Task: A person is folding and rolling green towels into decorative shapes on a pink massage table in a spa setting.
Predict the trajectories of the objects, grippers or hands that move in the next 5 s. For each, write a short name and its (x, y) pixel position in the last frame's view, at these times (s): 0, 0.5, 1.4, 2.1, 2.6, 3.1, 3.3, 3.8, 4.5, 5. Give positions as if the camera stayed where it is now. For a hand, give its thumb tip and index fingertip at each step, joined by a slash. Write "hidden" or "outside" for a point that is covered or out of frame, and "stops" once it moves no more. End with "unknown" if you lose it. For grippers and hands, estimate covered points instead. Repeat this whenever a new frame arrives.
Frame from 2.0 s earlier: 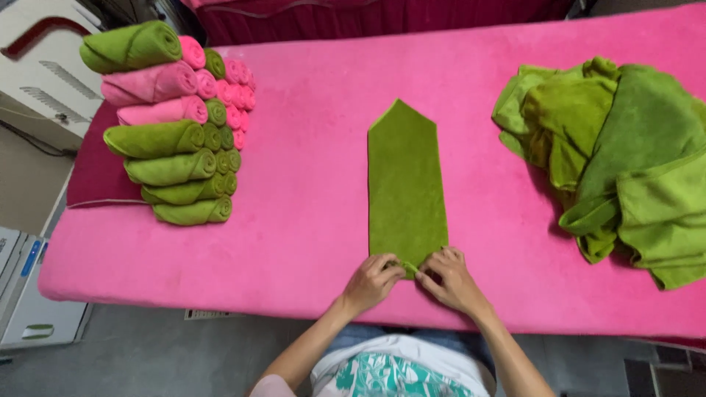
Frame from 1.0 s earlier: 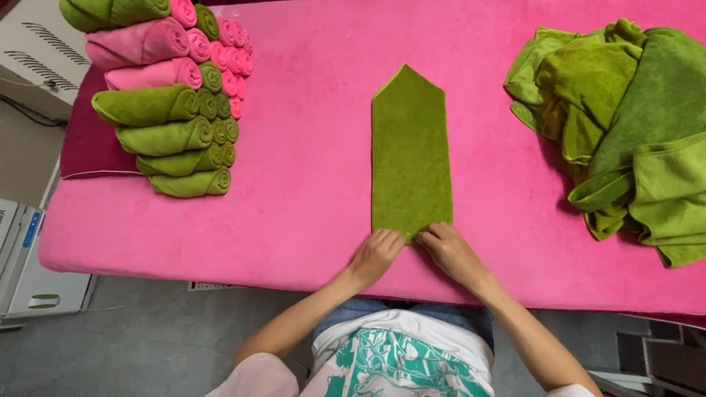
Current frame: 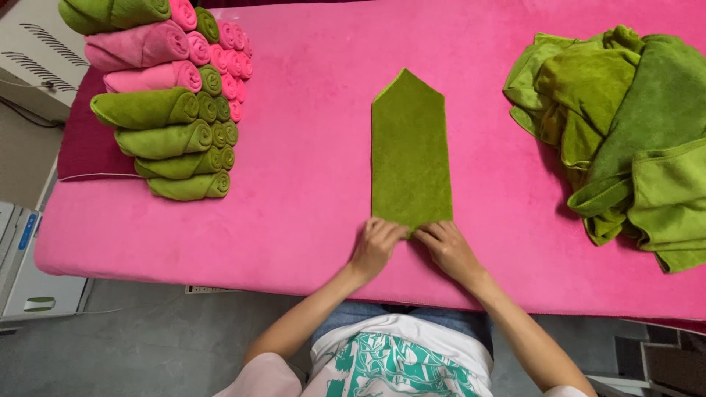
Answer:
olive green towel: (411, 159) (411, 159) (411, 157) (410, 155) (405, 155) (401, 152) (399, 152) (399, 146) (399, 137) (397, 138)
left hand: (400, 236)/(407, 231) (399, 235)/(403, 233) (399, 228)/(405, 222) (396, 220)/(402, 217) (385, 218)/(398, 211) (387, 201)/(390, 200) (391, 207)/(391, 201) (380, 196)/(389, 189) (385, 191)/(388, 180) (385, 181)/(387, 177)
right hand: (425, 236)/(415, 235) (426, 236)/(414, 232) (426, 227)/(417, 223) (441, 236)/(416, 216) (439, 227)/(423, 220) (430, 203)/(414, 202) (422, 215)/(412, 203) (421, 195)/(419, 195) (427, 189)/(421, 178) (424, 180)/(419, 176)

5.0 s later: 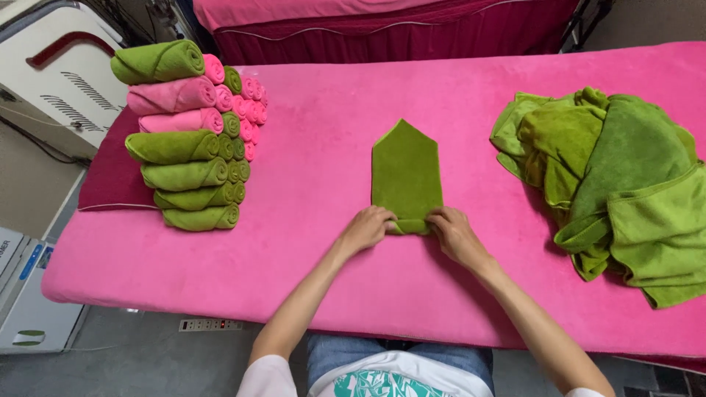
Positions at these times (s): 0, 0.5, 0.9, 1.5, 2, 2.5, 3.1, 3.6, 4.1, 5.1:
olive green towel: (406, 184) (406, 184) (408, 179) (409, 174) (409, 170) (408, 166) (410, 164) (412, 162) (411, 161) (408, 155)
left hand: (394, 224)/(396, 221) (398, 234)/(398, 218) (396, 209)/(398, 212) (407, 221)/(403, 200) (401, 196)/(404, 196) (401, 189)/(404, 185) (403, 196)/(405, 182) (404, 181)/(407, 176) (390, 166)/(399, 161) (391, 178)/(391, 158)
right hand: (432, 224)/(427, 221) (425, 227)/(420, 222) (424, 212)/(421, 211) (424, 213)/(418, 201) (422, 196)/(419, 195) (425, 186)/(421, 185) (422, 187)/(421, 181) (422, 181)/(415, 175) (410, 176)/(415, 167) (408, 152)/(418, 165)

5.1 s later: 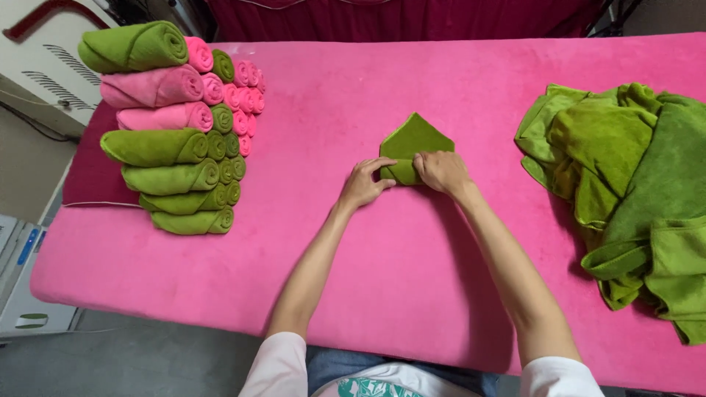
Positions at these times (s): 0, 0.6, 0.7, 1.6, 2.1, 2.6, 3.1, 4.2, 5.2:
olive green towel: (415, 159) (418, 149) (421, 149) (426, 139) (422, 147) (431, 181) (431, 211) (426, 205) (423, 206)
left hand: (394, 185)/(395, 162) (400, 161)/(397, 151) (404, 162)/(398, 149) (383, 145)/(382, 136) (398, 161)/(388, 126) (425, 201)/(438, 164) (435, 225)/(443, 207) (429, 216)/(438, 189) (413, 205)/(416, 204)
right hand: (415, 156)/(425, 170) (405, 162)/(417, 151) (409, 155)/(422, 151) (412, 122)/(414, 115) (413, 137)/(419, 124) (469, 170)/(473, 160) (462, 200)/(466, 186) (462, 195)/(463, 180) (422, 213)/(429, 193)

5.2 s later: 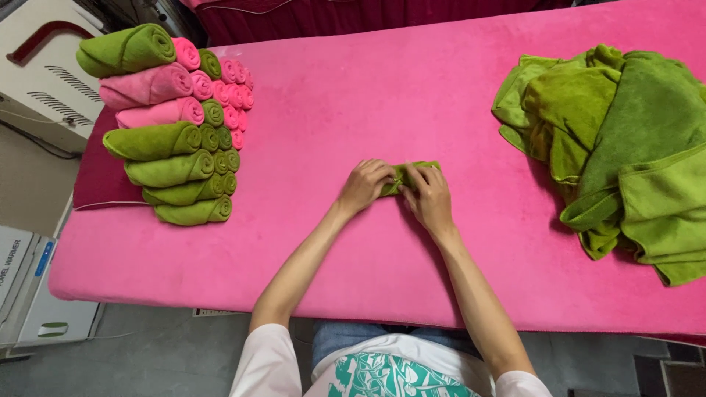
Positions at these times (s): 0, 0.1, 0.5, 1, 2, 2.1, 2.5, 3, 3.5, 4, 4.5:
olive green towel: (402, 179) (400, 179) (401, 178) (409, 175) (408, 179) (407, 180) (410, 178) (407, 180) (408, 181) (406, 198) (399, 192)
left hand: (392, 179)/(395, 177) (393, 183)/(394, 181) (391, 180)/(394, 181) (406, 173)/(409, 163) (399, 175)/(411, 166) (397, 174)/(410, 165) (403, 193)/(402, 153) (399, 190)/(395, 156) (400, 192)/(408, 178) (399, 209)/(405, 189) (399, 194)/(409, 169)
right hand: (401, 185)/(405, 165) (401, 187)/(402, 172) (409, 183)/(405, 174) (414, 173)/(413, 168) (414, 176)/(415, 168) (414, 177)/(414, 170) (414, 178)/(414, 172) (408, 186)/(408, 177) (431, 168)/(430, 154) (438, 179)/(428, 169) (408, 201)/(420, 170)

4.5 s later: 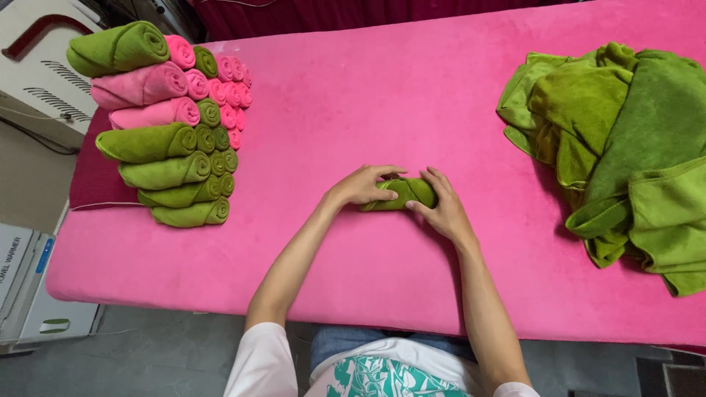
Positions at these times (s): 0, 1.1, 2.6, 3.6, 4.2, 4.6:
olive green towel: (399, 195) (401, 180) (403, 167) (283, 124) (128, 108) (135, 105)
left hand: (398, 197)/(410, 171) (416, 206)/(412, 160) (417, 187)/(420, 153) (315, 146)/(305, 107) (160, 119)/(149, 80) (158, 118)/(153, 82)
right hand: (408, 205)/(421, 172) (431, 187)/(438, 169) (459, 169)/(460, 160) (438, 192)/(433, 171) stops

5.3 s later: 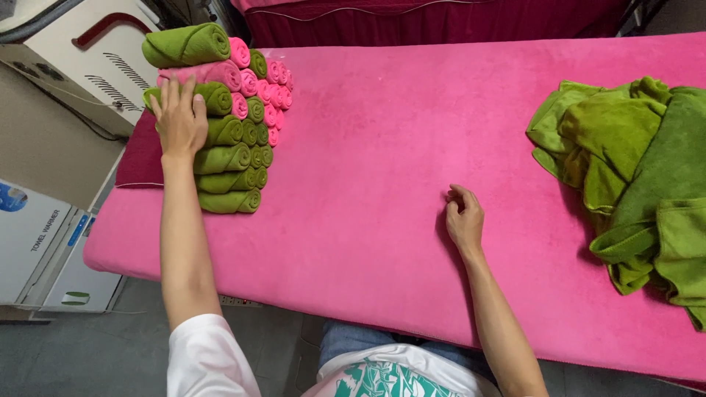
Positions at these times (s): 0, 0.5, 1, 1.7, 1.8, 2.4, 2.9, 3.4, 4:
darker green towel: (664, 168) (664, 168) (664, 168) (664, 168) (685, 161) (669, 161) (484, 206) (486, 209) (450, 217)
left hand: (199, 93)/(193, 72) (281, 133)/(272, 104) (424, 200)/(418, 183) (422, 198)/(419, 187) (422, 198)/(419, 186) (423, 195)/(419, 185) (414, 194)/(423, 188) (425, 188)/(423, 176) (377, 150)/(386, 144)
right hand: (455, 206)/(450, 185) (450, 207)/(454, 180) (577, 205)/(596, 187) (704, 221)/outside outside (595, 174)/(587, 161) (425, 244)/(427, 241) (423, 240)/(422, 234) (397, 183)/(409, 173)

